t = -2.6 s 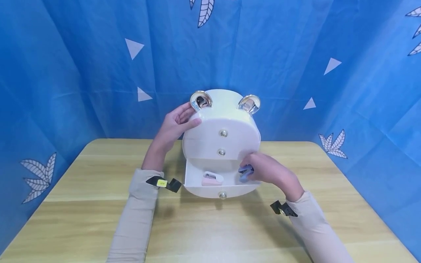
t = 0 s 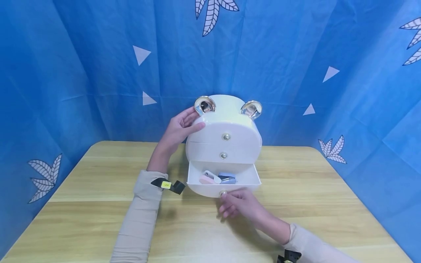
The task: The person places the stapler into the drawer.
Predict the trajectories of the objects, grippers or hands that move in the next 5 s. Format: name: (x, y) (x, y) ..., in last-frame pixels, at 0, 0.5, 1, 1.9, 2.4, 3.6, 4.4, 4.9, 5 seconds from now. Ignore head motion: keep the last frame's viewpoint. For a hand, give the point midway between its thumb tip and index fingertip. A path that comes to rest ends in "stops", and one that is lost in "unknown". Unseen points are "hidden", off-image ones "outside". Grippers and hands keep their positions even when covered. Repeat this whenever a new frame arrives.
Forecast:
white drawer with pearl knob: (223, 182) (221, 176) (220, 173) (220, 171) (220, 171) stops
right hand: (217, 200) (215, 189) (215, 185) (215, 181) (215, 180) (213, 177) stops

